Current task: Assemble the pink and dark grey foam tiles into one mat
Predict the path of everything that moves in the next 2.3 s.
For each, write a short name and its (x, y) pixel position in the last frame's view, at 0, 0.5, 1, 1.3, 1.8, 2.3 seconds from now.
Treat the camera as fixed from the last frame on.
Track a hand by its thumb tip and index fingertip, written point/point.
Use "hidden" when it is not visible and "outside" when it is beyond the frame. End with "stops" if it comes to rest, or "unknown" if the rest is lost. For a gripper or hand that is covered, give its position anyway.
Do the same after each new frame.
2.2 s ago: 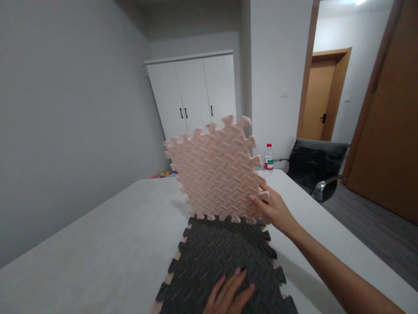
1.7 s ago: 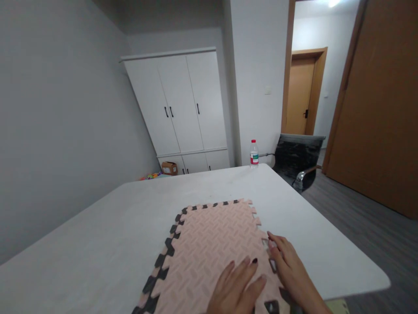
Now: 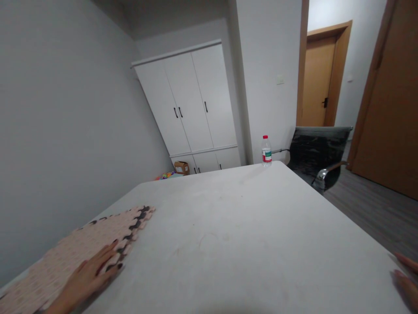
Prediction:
pink foam tile: hidden hidden hidden (266, 210) (306, 242) (307, 242)

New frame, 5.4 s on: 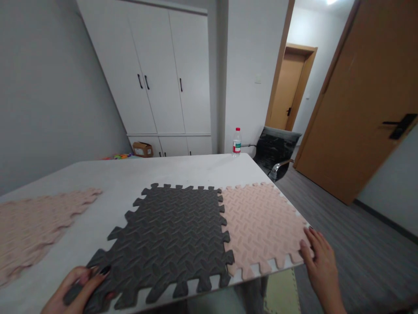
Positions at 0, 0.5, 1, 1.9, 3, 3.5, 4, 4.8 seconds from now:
pink foam tile: (36, 227) (36, 227) (36, 227) (36, 227) hidden hidden (242, 164) (239, 170)
right hand: (302, 248)/(305, 232) (302, 247)/(304, 232) (303, 247)/(305, 233) (206, 205)/(212, 191) (211, 205)/(218, 194) (224, 185)/(219, 184) unknown

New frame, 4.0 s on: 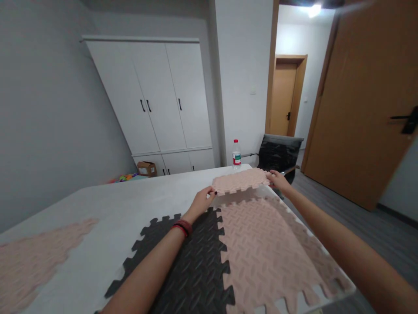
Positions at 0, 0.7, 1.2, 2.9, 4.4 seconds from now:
pink foam tile: (33, 259) (33, 259) (33, 259) hidden (190, 196)
left hand: (218, 193)/(216, 194) (227, 203)/(222, 199) (241, 196)/(239, 186) unknown

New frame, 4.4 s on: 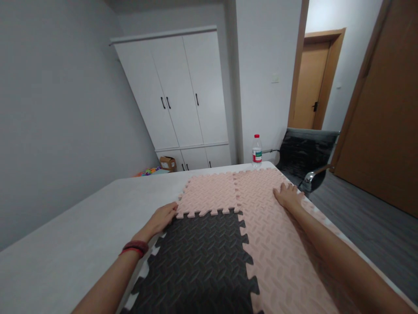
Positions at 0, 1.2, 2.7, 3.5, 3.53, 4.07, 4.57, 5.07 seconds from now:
left hand: (178, 211)/(177, 213) (205, 197)/(207, 188) (216, 207)/(216, 194) unknown
right hand: (275, 188)/(284, 185) (275, 188)/(283, 185) (224, 180)/(227, 174) (223, 181)/(227, 175) (223, 181)/(226, 175) (215, 207)/(220, 197) stops

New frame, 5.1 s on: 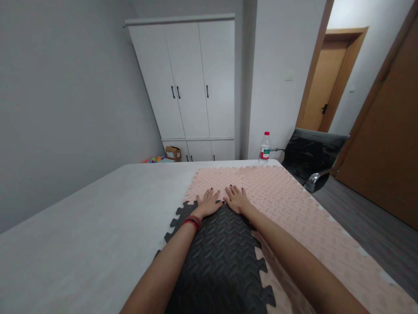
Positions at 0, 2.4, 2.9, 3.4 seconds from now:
pink foam tile: (310, 247) (302, 238) (274, 216) (244, 206)
pink foam tile: (268, 181) (268, 181) (259, 170) (229, 161)
right hand: (225, 197)/(226, 188) (407, 299)/(409, 288) (319, 268)/(341, 218) (275, 306)/(265, 254)

